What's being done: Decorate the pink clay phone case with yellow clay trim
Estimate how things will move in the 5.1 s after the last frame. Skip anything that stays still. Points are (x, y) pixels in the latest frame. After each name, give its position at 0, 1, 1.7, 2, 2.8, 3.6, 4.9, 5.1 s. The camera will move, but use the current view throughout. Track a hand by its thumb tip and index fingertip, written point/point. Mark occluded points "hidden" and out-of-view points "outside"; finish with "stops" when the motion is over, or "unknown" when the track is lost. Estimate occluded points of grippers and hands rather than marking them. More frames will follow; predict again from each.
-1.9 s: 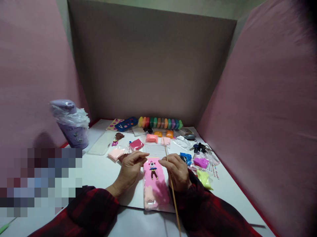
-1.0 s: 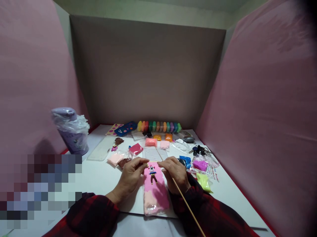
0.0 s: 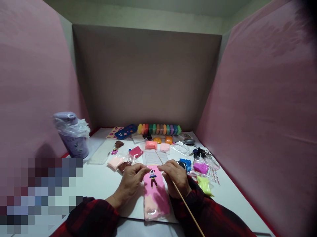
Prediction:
long wooden stick: (182, 197) (182, 196) (182, 197) (182, 197) (183, 197) (181, 195) (167, 170) (168, 171)
left hand: (149, 167)/(147, 175) (145, 164)/(148, 162) (147, 166)/(150, 165) (149, 168)/(150, 166) (149, 169)/(151, 169) (145, 150)/(142, 158) unknown

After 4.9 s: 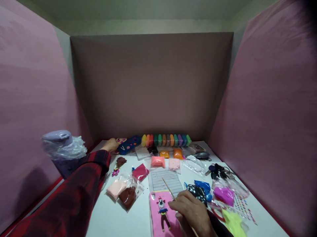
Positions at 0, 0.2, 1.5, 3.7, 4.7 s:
long wooden stick: (184, 215) (186, 216) (190, 222) (188, 217) (184, 209)
cream phone case with pink spots: (120, 143) (120, 142) hidden (120, 136) hidden

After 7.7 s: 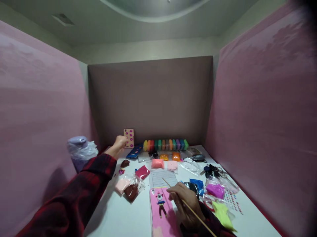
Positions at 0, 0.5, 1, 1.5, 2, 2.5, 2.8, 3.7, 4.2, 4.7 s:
long wooden stick: (191, 209) (202, 222) (204, 230) (201, 230) (205, 232) (209, 227) (208, 225) (208, 227) (209, 230) (210, 230)
left hand: (131, 136)/(130, 137) (150, 171)/(151, 178) (157, 182)/(157, 185) (156, 182)/(157, 180) (155, 181)/(156, 176) (156, 180)/(155, 181) (153, 177)/(155, 183) (157, 180)/(159, 184) (158, 180)/(157, 185) (158, 181)/(158, 180)
right hand: (175, 194)/(168, 194) (174, 197)/(167, 195) (173, 200)/(166, 197) (173, 201)/(165, 194) (175, 203)/(169, 205) (177, 200)/(171, 202) (177, 201)/(171, 203) (176, 202)/(170, 204) stops

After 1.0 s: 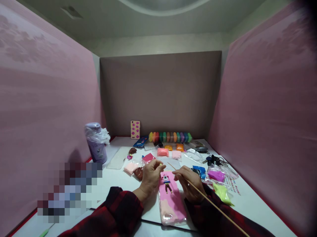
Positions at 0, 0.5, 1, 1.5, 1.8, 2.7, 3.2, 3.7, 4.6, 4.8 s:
long wooden stick: (206, 197) (203, 198) (207, 198) (210, 195) (209, 194) (210, 195) (210, 197) (211, 197) (213, 198) (213, 199)
left hand: (163, 164)/(163, 167) (163, 164)/(163, 163) (162, 163)/(162, 160) (163, 162)/(162, 164) (161, 159)/(162, 165) (164, 161)/(165, 166) (165, 161)/(164, 166) (165, 162)/(164, 163) (164, 162)/(167, 163) (166, 165)/(167, 164)
right hand: (179, 175)/(173, 174) (178, 177)/(172, 171) (180, 178)/(175, 179) (182, 175)/(177, 177) (182, 177)/(177, 178) (182, 177)/(177, 178) (182, 178)/(177, 179) stops

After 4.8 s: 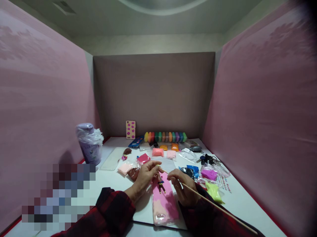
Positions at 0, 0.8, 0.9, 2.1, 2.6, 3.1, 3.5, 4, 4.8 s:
long wooden stick: (204, 198) (203, 196) (204, 197) (207, 199) (207, 197) (283, 169) (234, 187) (209, 191) (178, 173)
bag of yellow clay: (213, 192) (213, 192) (213, 192) (213, 192) (213, 192) (213, 192) (213, 192) (211, 188) (170, 164)
left hand: (160, 165)/(161, 164) (158, 162)/(157, 167) (157, 161)/(159, 164) (159, 164)/(159, 168) (161, 166)/(160, 167) (158, 162)/(156, 166) (157, 161)/(157, 159) (153, 159)/(154, 158) (156, 163)/(156, 161)
right hand: (174, 179)/(169, 181) (175, 179)/(169, 181) (174, 179)/(169, 181) (174, 180)/(169, 181) (174, 180)/(168, 182) (218, 159)/(204, 164) (225, 180)/(227, 188) (208, 187)/(217, 177) (171, 171)/(172, 162)

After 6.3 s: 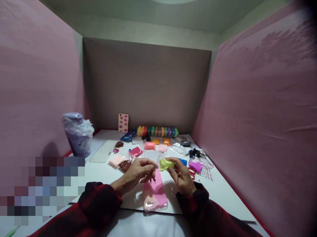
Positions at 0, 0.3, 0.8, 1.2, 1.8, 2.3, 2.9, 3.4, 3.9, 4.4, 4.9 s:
long wooden stick: hidden hidden hidden (188, 179) (187, 181) (186, 183) (186, 184) (184, 185) (184, 188) (187, 193) (182, 191)
left hand: (156, 166)/(157, 168) (156, 168)/(157, 169) (156, 171)/(157, 173) (156, 171)/(153, 173) (157, 170)/(156, 173) (157, 171)/(156, 174) (157, 169)/(156, 174) (157, 171)/(155, 175) (158, 170)/(155, 172) (159, 169)/(156, 172) (159, 170)/(158, 173)

